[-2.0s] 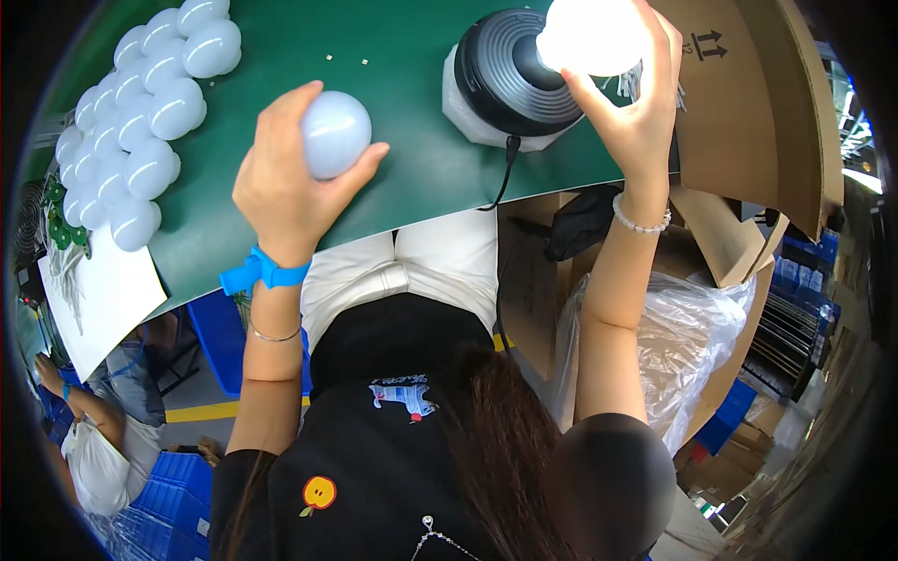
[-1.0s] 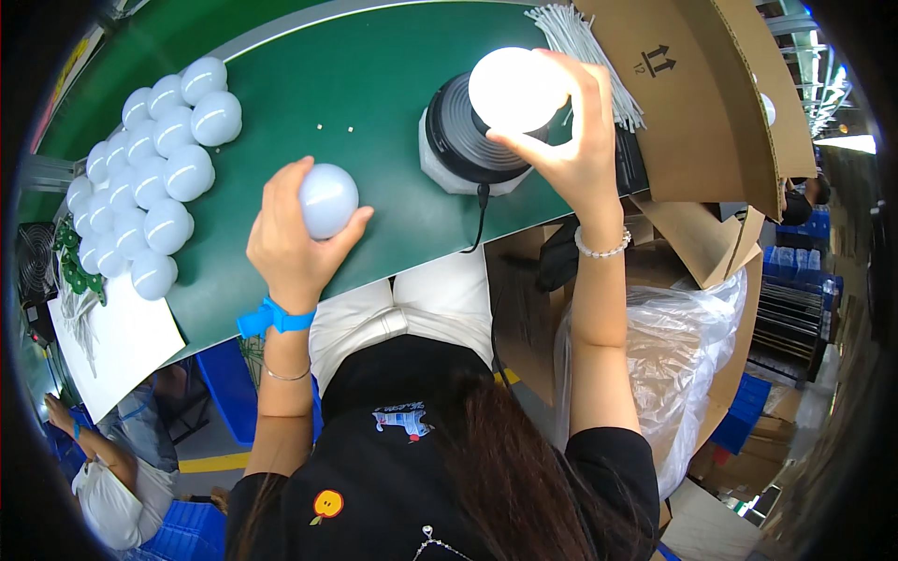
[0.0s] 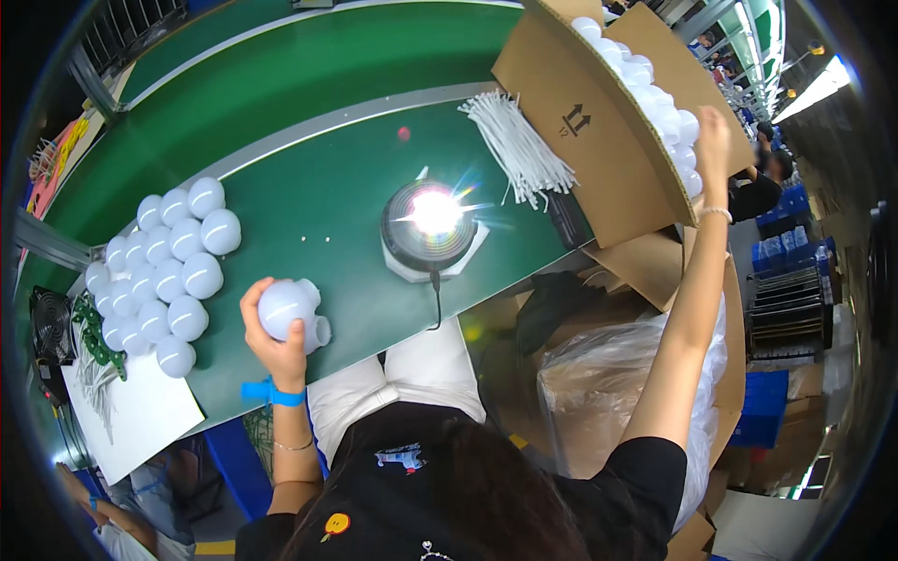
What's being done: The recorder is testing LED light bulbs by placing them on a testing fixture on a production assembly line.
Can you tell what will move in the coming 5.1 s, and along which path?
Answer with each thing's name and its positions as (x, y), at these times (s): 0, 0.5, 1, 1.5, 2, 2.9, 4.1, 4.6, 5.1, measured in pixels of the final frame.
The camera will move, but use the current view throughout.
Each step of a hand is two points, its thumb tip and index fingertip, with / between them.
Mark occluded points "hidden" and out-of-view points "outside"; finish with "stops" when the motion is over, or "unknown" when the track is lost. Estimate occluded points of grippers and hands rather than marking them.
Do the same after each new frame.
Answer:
white plastic bulb globe: (285, 309) (317, 276) (320, 317) (327, 357) (355, 365) (356, 367) hidden hidden (356, 362)
white plastic bulb globe: (312, 332) (359, 315) (477, 221) (453, 184) (471, 181) (456, 192) (465, 175) (465, 186) (446, 176)
left hand: (299, 313)/(270, 279) (280, 275)/(339, 257) (278, 318)/(325, 289) (362, 380)/(301, 330) (397, 389)/(339, 347) (396, 387)/(341, 349) unknown
right hand: (704, 110)/(710, 108) (379, 373)/(341, 372) (466, 266)/(492, 180) (436, 212)/(451, 135) (471, 220)/(481, 161) (451, 220)/(468, 160) (472, 217)/(481, 165) (460, 219)/(471, 164) (438, 202)/(443, 150)

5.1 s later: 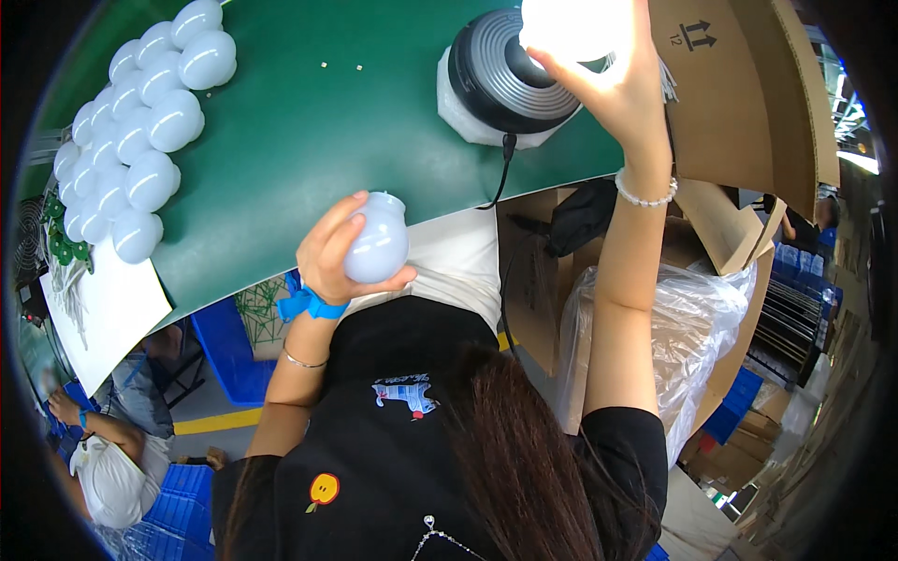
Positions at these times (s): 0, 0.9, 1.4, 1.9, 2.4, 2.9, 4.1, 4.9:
white plastic bulb globe: (375, 241) (381, 241) (381, 240) (384, 239) (387, 237) (390, 235) (254, 299) (197, 315)
white plastic bulb globe: (572, 20) (582, 25) (587, 46) (594, 33) (592, 31) (603, 34) hidden (92, 262)
left hand: (422, 270)/(361, 215) (422, 277)/(364, 215) (423, 276)/(369, 213) (425, 268)/(373, 214) (429, 259)/(376, 208) (429, 258)/(379, 207) (296, 295)/(230, 291) (202, 331)/(177, 288)
right hand: (549, 50)/outside (539, 66)/(602, 7) (561, 96)/(629, 31) (542, 58)/(645, 20) (588, 35)/outside (547, 24)/outside (110, 265)/(85, 274) (110, 280)/(94, 279)

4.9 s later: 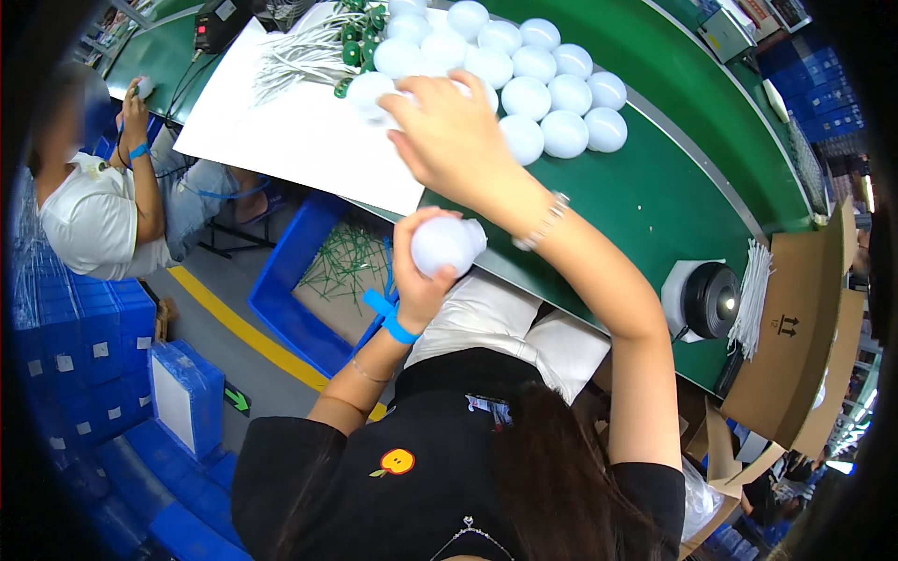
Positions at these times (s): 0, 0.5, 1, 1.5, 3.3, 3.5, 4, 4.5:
white plastic bulb globe: (445, 245) (596, 292) (746, 305) (744, 303) (745, 310) (743, 296) (746, 307) (749, 301)
left hand: (457, 264)/(432, 208) (582, 306)/(585, 257) (569, 274)/(583, 263) (572, 277)/(580, 275) unknown
right hand: (405, 131)/(392, 108) (591, 302)/(601, 275) (722, 302)/(772, 303) (716, 325)/(746, 310) (717, 313)/(767, 307) (720, 295)/(760, 288) (718, 315)/(763, 303) (728, 303)/(769, 301)

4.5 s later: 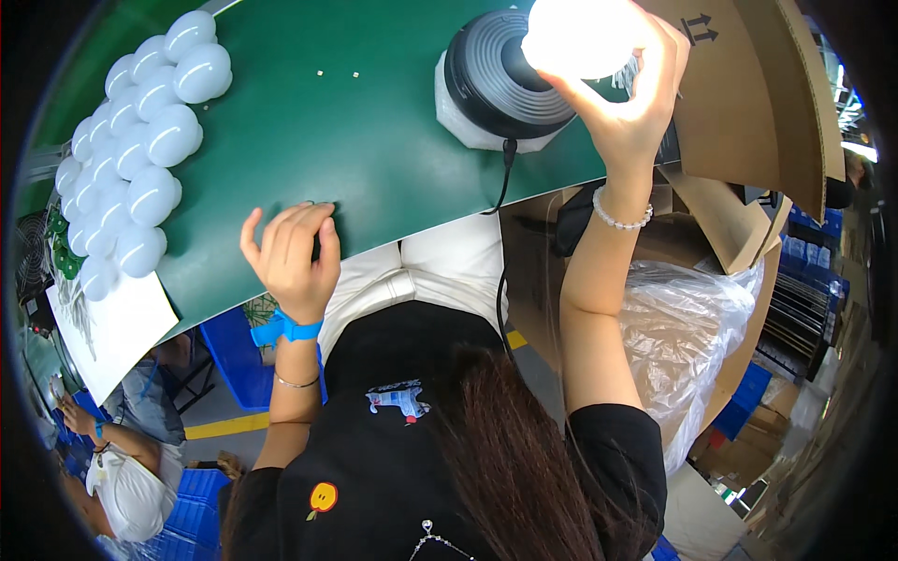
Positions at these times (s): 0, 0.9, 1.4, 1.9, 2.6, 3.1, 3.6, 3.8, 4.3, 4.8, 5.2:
white plastic bulb globe: (581, 32) (567, 28) (579, 24) (569, 37) (593, 42) (572, 28) (591, 40) (581, 48) (550, 16) (576, 40) (563, 56)
right hand: (550, 60)/(619, 8) (536, 56)/outside (526, 74)/(599, 6) (550, 84)/(591, 37) (567, 85)/(608, 29) (534, 64)/(600, 4) (568, 87)/(613, 23) (565, 94)/(615, 27) (519, 47)/outside (530, 87)/(609, 19) (534, 113)/(585, 21)

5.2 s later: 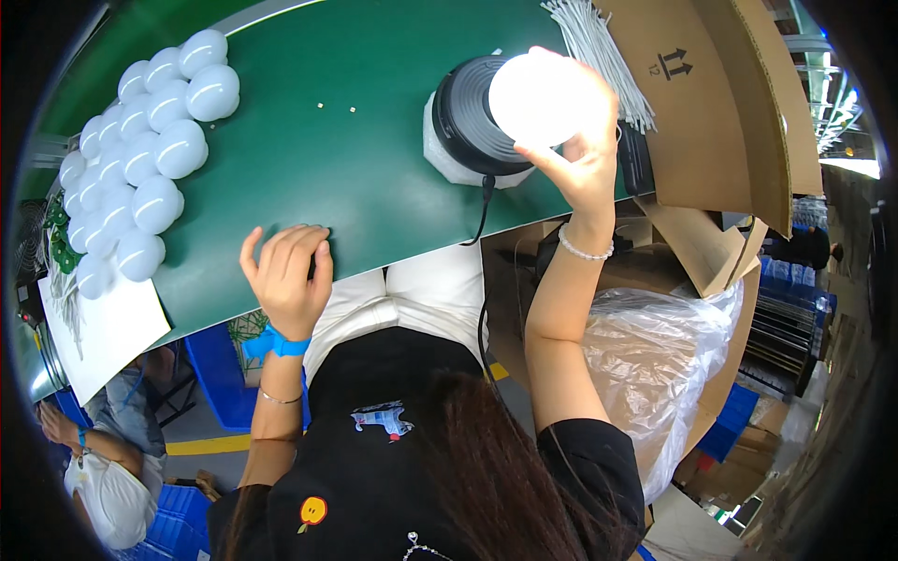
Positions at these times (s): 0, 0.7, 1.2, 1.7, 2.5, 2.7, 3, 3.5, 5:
white plastic bulb globe: (540, 98) (486, 183) (196, 303) (125, 274) hidden hidden hidden hidden (139, 257)
left hand: (321, 241)/(324, 236) (340, 259)/(310, 214) (238, 289)/(170, 299) (148, 275)/(104, 275) (365, 283)/(374, 273) (400, 226)/(405, 198) (414, 217)/(422, 190) (400, 226)/(415, 210) (420, 313)/(372, 180)
right hand: (513, 151)/(562, 66) (455, 248)/(521, 123) (333, 279)/(313, 219) (336, 279)/(315, 232) (594, 308)/(601, 302) (697, 376)/(690, 373) (634, 393)/(631, 388) (658, 330)/(657, 324) (500, 256)/(530, 150)

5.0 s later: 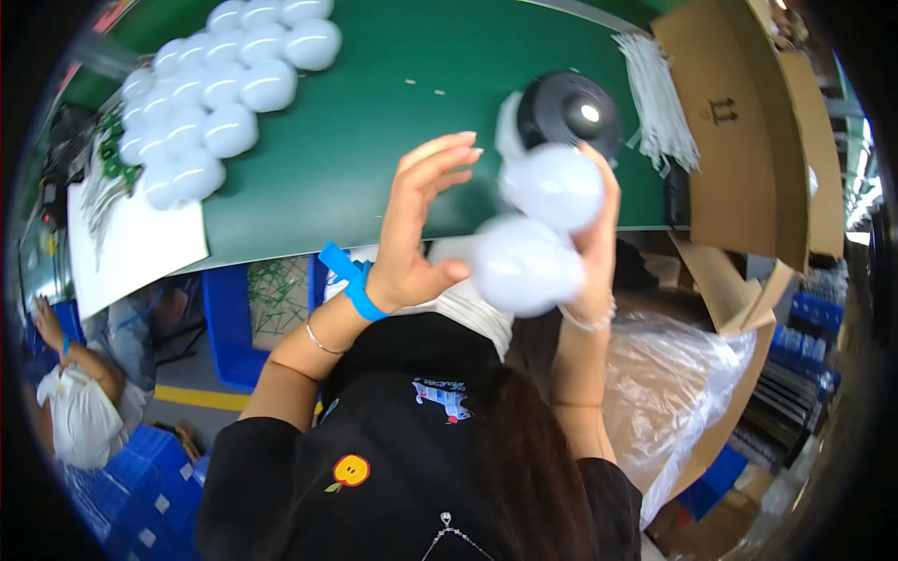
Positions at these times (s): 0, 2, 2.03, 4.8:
white plastic bulb globe: (556, 187) (455, 176) (467, 175) (622, 93)
white plastic bulb globe: (525, 264) (386, 133) stops
left hand: (482, 272)/(462, 147) (403, 162)/(403, 111) stops
right hand: (555, 242)/(592, 159) (443, 209)/(475, 139) (447, 210)/(481, 139) (579, 111)/(638, 68)

